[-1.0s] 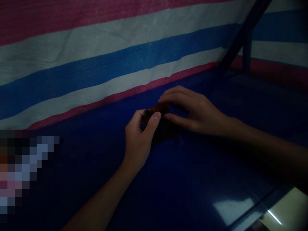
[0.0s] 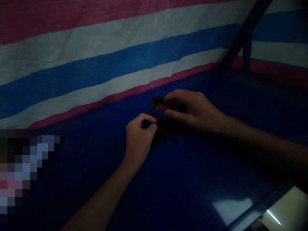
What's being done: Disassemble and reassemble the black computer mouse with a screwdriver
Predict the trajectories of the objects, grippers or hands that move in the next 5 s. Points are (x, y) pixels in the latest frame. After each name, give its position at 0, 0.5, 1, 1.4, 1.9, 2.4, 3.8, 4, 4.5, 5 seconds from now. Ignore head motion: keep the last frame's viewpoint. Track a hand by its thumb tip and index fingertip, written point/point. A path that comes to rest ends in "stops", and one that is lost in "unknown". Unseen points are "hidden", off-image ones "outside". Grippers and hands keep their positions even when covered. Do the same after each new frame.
orange and green mouse circuit board: (161, 104) (161, 106) (158, 122) (154, 134) (154, 136) (153, 133) (152, 114) (150, 113) (151, 116) hidden
black mouse bottom shell: (166, 130) (166, 130) (159, 137) (159, 137) (159, 137) (156, 134) (159, 111) (157, 111) (159, 114) (157, 128)
black mouse top cover: hidden hidden (183, 102) (183, 102) (183, 102) (183, 102) (183, 102) (180, 105) (180, 101) (162, 114)
left hand: (153, 125)/(156, 122) (153, 126)/(158, 123) (142, 120)/(143, 114) (138, 114)/(140, 112) (140, 112)/(144, 112) (143, 112)/(148, 112) (148, 108)/(145, 110) (146, 107)/(144, 111) (145, 109)/(141, 106) (141, 103)/(150, 108)
right hand: (166, 113)/(162, 105) (166, 113)/(162, 106) (163, 127)/(158, 121) (159, 140)/(152, 133) (160, 140)/(153, 138) (159, 142)/(154, 140) (166, 116)/(159, 100) (172, 99)/(169, 95) (176, 106)/(173, 95) (168, 126)/(152, 106)

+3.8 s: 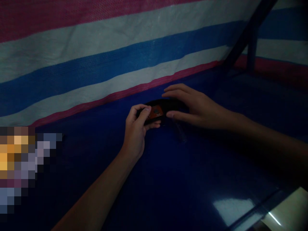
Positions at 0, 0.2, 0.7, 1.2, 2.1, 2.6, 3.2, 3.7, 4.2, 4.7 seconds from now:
black mouse bottom shell: (162, 109) (160, 108) (161, 112) (159, 126) hidden hidden hidden hidden hidden hidden
black mouse top cover: (182, 105) (182, 103) (183, 99) (165, 112) (165, 118) (163, 117) (162, 116) stops
left hand: (150, 106)/(147, 108) (148, 105)/(146, 109) (147, 107)/(143, 104) (143, 101)/(152, 106) (148, 103)/(153, 110) (146, 104)/(150, 109) (145, 103)/(151, 108) (141, 105)/(148, 107) stops
right hand: (169, 114)/(161, 98) (175, 97)/(171, 93) (178, 104)/(175, 93) (171, 124)/(155, 103) (165, 132)/(152, 111) (164, 134)/(153, 107) (165, 131)/(155, 105) (165, 130)/(155, 104) stops

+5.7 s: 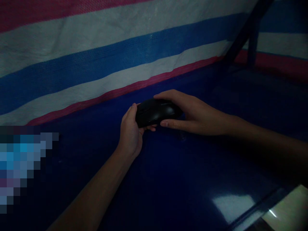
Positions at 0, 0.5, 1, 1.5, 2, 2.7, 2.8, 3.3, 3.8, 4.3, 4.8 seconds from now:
black mouse top cover: (159, 113) (158, 113) (158, 114) (163, 113) (163, 116) (161, 118) (162, 117) (161, 119) stops
left hand: (138, 103)/(145, 105) (135, 100)/(145, 103) (138, 101)/(146, 104) (141, 100)/(149, 103) (142, 103)/(153, 105) (144, 106)/(151, 107) (145, 106)/(151, 108) (144, 105)/(150, 108) (145, 104)/(152, 108) (146, 105)/(152, 108) (147, 106)/(153, 109)
right hand: (163, 127)/(153, 101) (163, 127)/(153, 102) (163, 126)/(152, 103) (168, 88)/(160, 101) (168, 94)/(162, 104) (163, 116)/(155, 105) (161, 125)/(154, 106) (161, 132)/(152, 111) (160, 125)/(154, 108) (165, 141)/(152, 113) (165, 138)/(153, 115)

